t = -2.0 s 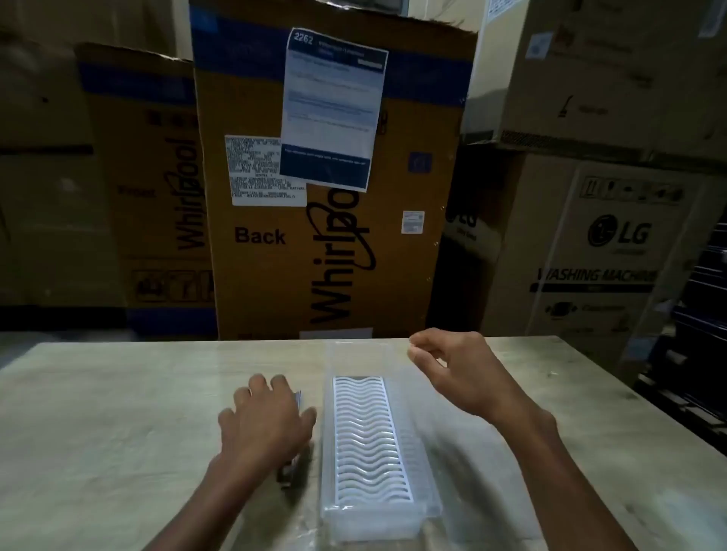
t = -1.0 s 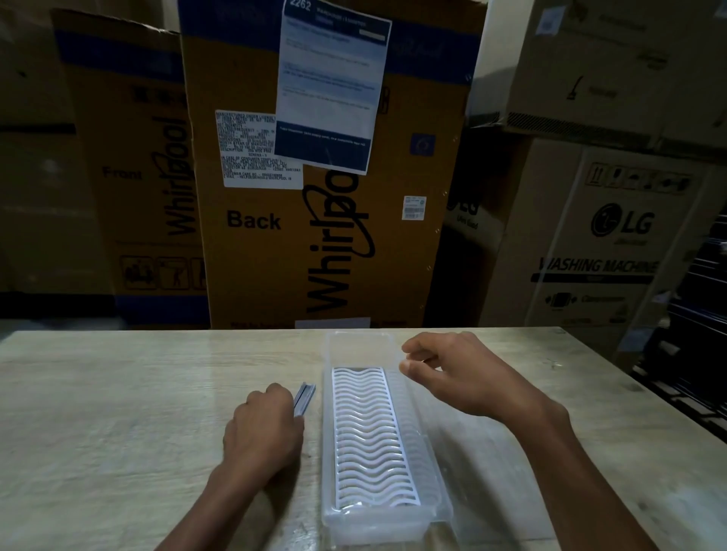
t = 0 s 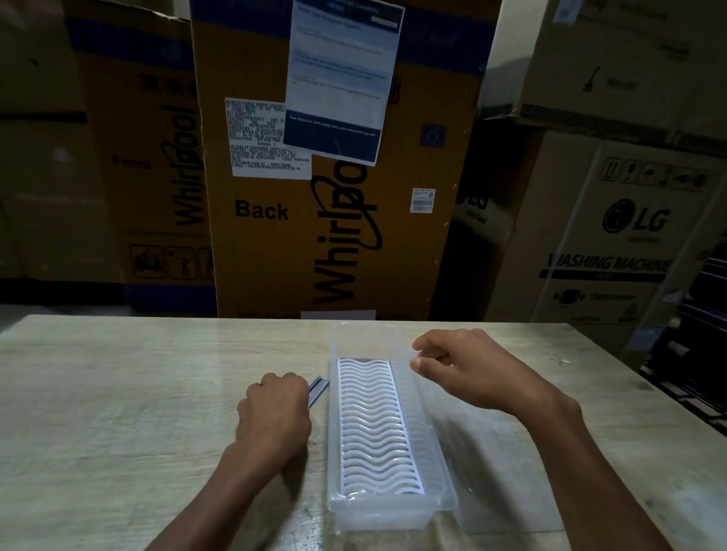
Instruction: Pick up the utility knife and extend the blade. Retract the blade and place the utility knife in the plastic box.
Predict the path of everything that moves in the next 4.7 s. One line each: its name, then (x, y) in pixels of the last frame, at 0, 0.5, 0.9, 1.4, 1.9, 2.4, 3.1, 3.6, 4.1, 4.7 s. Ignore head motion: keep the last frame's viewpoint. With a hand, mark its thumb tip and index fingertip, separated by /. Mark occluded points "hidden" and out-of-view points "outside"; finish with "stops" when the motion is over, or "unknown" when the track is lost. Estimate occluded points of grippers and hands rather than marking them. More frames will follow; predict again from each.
metal utility knife: (294, 411) (282, 393) (353, 342) (377, 320) (388, 332) (396, 344) (413, 344) (425, 346) stops
left hand: (299, 402)/(293, 399) (298, 386)/(293, 383) (362, 323)/(362, 321) (385, 333)/(388, 306) (390, 325)/(397, 322) (397, 329)/(403, 344) (405, 342)/(416, 347) (412, 357)/(418, 361) (411, 360)/(418, 364) (412, 361)/(419, 366)
right hand: (413, 356)/(412, 340) (411, 356)/(411, 342) (384, 334)/(379, 315) (378, 356)/(367, 321) (382, 355)/(380, 280) (400, 353)/(398, 266) (416, 336)/(417, 266) (435, 318)/(439, 254) stops

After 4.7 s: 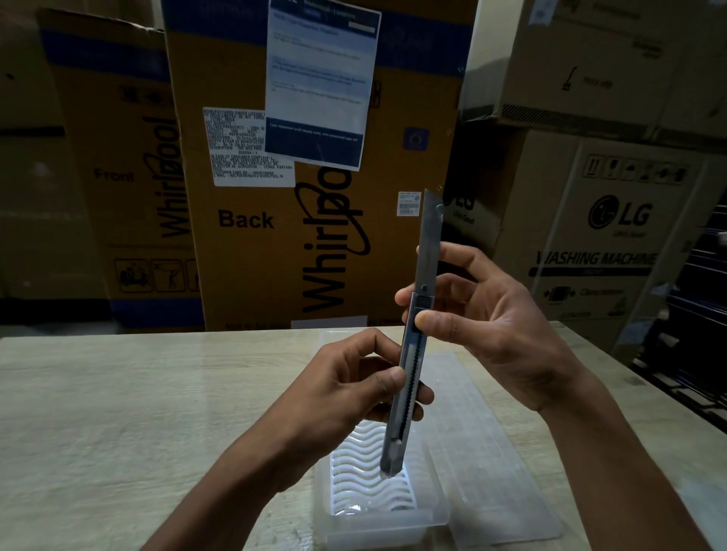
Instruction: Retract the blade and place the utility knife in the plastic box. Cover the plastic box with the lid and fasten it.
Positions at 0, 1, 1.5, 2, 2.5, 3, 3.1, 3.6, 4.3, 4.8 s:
metal utility knife: (411, 353) (397, 351) (392, 356) (356, 324) (344, 322) (365, 375) (364, 393) (357, 423) (357, 438) (357, 438)
left hand: (397, 370)/(405, 375) (390, 351)/(404, 344) (385, 345)/(399, 339) (352, 319)/(363, 301) (347, 317)/(353, 304) (333, 307)/(300, 280) (325, 307)/(289, 272) (333, 318)/(298, 274) (330, 326)/(300, 281) (334, 336)/(308, 293)
right hand: (421, 323)/(422, 253) (401, 342)/(400, 267) (400, 340)/(395, 271) (377, 336)/(380, 316) (351, 364)/(353, 334) (358, 390)/(366, 375) (353, 410)/(363, 395) (350, 437)/(358, 418) (392, 355)/(403, 362) (403, 424)/(421, 391)

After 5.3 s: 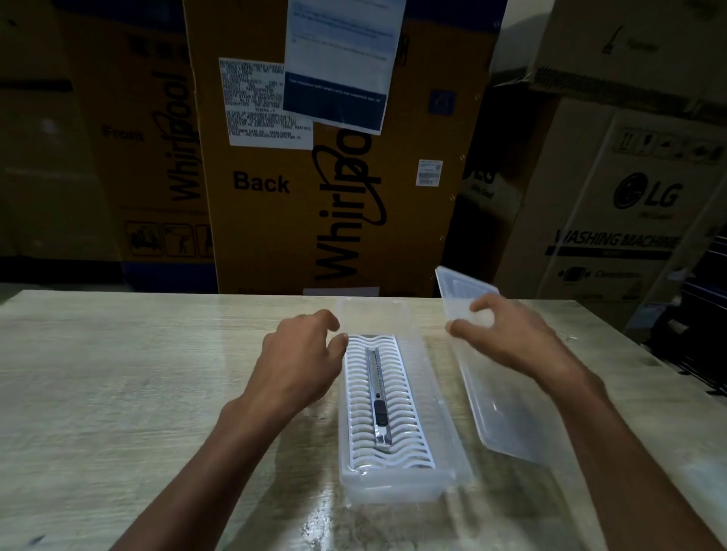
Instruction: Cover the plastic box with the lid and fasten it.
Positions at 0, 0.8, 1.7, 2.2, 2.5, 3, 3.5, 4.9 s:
translucent plastic lid: (500, 369) (397, 390) (385, 383) stops
left hand: (347, 329)/(338, 319) (363, 332)/(344, 342) (354, 344)/(340, 317) (353, 344)/(346, 316) (355, 346)/(348, 319) (362, 327)/(347, 301) (359, 320)/(345, 294) (382, 324)/(376, 307)
right hand: (441, 324)/(467, 307) (394, 355)/(405, 325) (385, 358)/(402, 327) (392, 344)/(400, 325) (381, 326)/(397, 308) (376, 326)/(390, 302) (376, 323)/(389, 301) (376, 358)/(375, 348)

